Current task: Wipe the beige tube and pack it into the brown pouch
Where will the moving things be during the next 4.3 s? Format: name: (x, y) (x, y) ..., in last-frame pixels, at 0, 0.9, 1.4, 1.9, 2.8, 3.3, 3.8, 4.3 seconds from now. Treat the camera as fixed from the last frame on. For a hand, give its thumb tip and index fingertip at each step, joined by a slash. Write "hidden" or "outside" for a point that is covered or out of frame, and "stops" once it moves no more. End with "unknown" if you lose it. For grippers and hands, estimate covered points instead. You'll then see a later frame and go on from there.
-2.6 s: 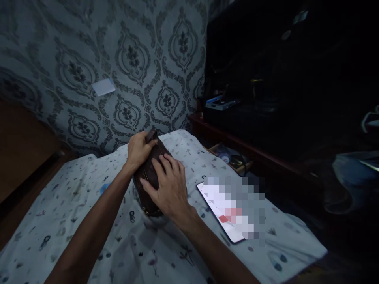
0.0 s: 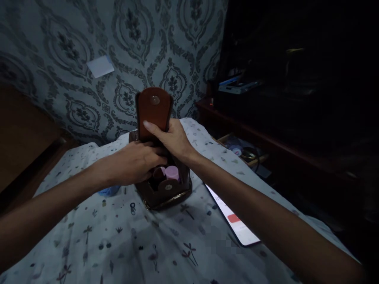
small pink-capped bottle: (172, 173) (173, 173) (163, 158) (157, 155) (160, 158) (154, 148) stops
right hand: (142, 121)/(155, 134) (147, 119)/(157, 133) (148, 119)/(157, 135) (148, 118)/(153, 132) (148, 119)/(156, 132) (148, 119)/(154, 130) (147, 120)/(153, 131) (151, 114)/(161, 132)

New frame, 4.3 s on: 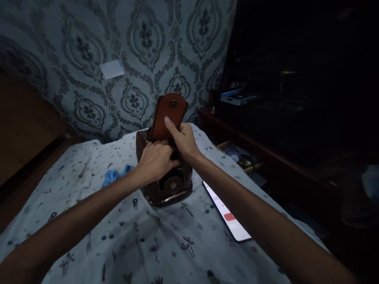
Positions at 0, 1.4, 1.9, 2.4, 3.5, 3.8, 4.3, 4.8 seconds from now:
left hand: (177, 160)/(172, 154) (167, 176)/(170, 178) (165, 183)/(168, 188) (164, 178)/(166, 183) (151, 153)/(150, 145) (149, 154)/(156, 148) (150, 155)/(155, 154) (155, 160)/(162, 154)
right hand: (164, 117)/(170, 134) (164, 119)/(168, 136) (164, 120)/(167, 136) (165, 121)/(168, 137) (166, 153)/(159, 145) (169, 172)/(162, 149) (154, 189)/(160, 159) (159, 181)/(173, 154)

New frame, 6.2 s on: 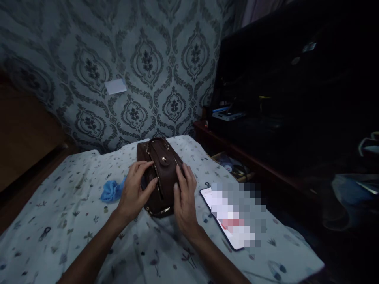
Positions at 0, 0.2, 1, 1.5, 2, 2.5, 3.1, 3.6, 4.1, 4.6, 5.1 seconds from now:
left hand: (154, 176)/(155, 163) (152, 172)/(154, 162) (149, 148)/(146, 151) (149, 150)/(146, 154) (170, 147)/(163, 144) (171, 146)/(162, 147) (170, 144)/(161, 145) (173, 142)/(162, 144) (171, 143)/(161, 145) (172, 144)/(162, 148) (164, 151)/(156, 149)
right hand: (176, 185)/(177, 165) (170, 186)/(176, 166) (161, 187)/(165, 166) (157, 187)/(161, 169) (154, 187)/(160, 170) (153, 186)/(161, 168) (156, 185)/(159, 166) stops

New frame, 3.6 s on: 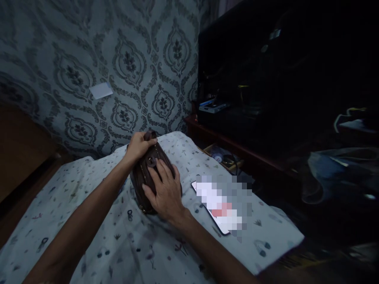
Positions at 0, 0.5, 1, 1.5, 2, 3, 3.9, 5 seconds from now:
left hand: (159, 140)/(149, 143) (157, 141)/(148, 144) (158, 142)/(148, 147) (149, 149)/(143, 148) (137, 152)/(136, 155) (148, 152)/(147, 148) (157, 144)/(149, 147) (159, 144)/(151, 149)
right hand: (144, 183)/(146, 166) (144, 184)/(146, 168) (144, 183)/(146, 165) (145, 182)/(146, 166) (145, 182)/(143, 169) (144, 184)/(145, 168) (150, 183)/(144, 167) (155, 182)/(153, 171)

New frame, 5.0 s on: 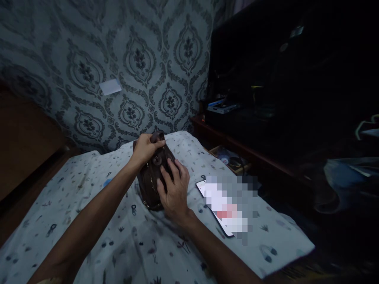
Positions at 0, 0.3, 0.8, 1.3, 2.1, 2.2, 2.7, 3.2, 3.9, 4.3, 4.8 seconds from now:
left hand: (166, 142)/(159, 146) (166, 141)/(159, 146) (167, 143)/(160, 146) (168, 143)/(161, 147) (159, 151)/(155, 147) (152, 152)/(148, 151) (143, 151)/(142, 153) (143, 170)/(139, 160) (140, 153)/(142, 157) (138, 154)/(138, 163) (140, 157)/(138, 165)

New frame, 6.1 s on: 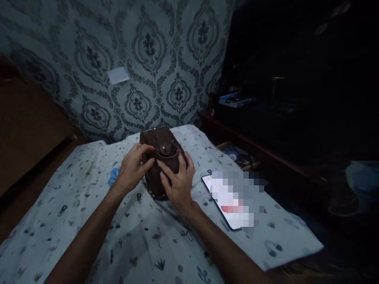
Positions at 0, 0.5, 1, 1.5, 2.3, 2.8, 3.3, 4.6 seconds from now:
left hand: (151, 157)/(155, 152) (152, 154)/(153, 153) (152, 156)/(155, 152) (151, 150)/(152, 154) (153, 155)/(153, 158) (171, 140)/(169, 141) (171, 137)/(167, 141) (174, 140)/(170, 143)
right hand: (164, 172)/(157, 162) (163, 171)/(158, 162) (164, 172)/(158, 162) (164, 172)/(157, 162) (162, 172)/(158, 161) (163, 172)/(158, 162) (163, 173)/(158, 162) (165, 176)/(167, 161)

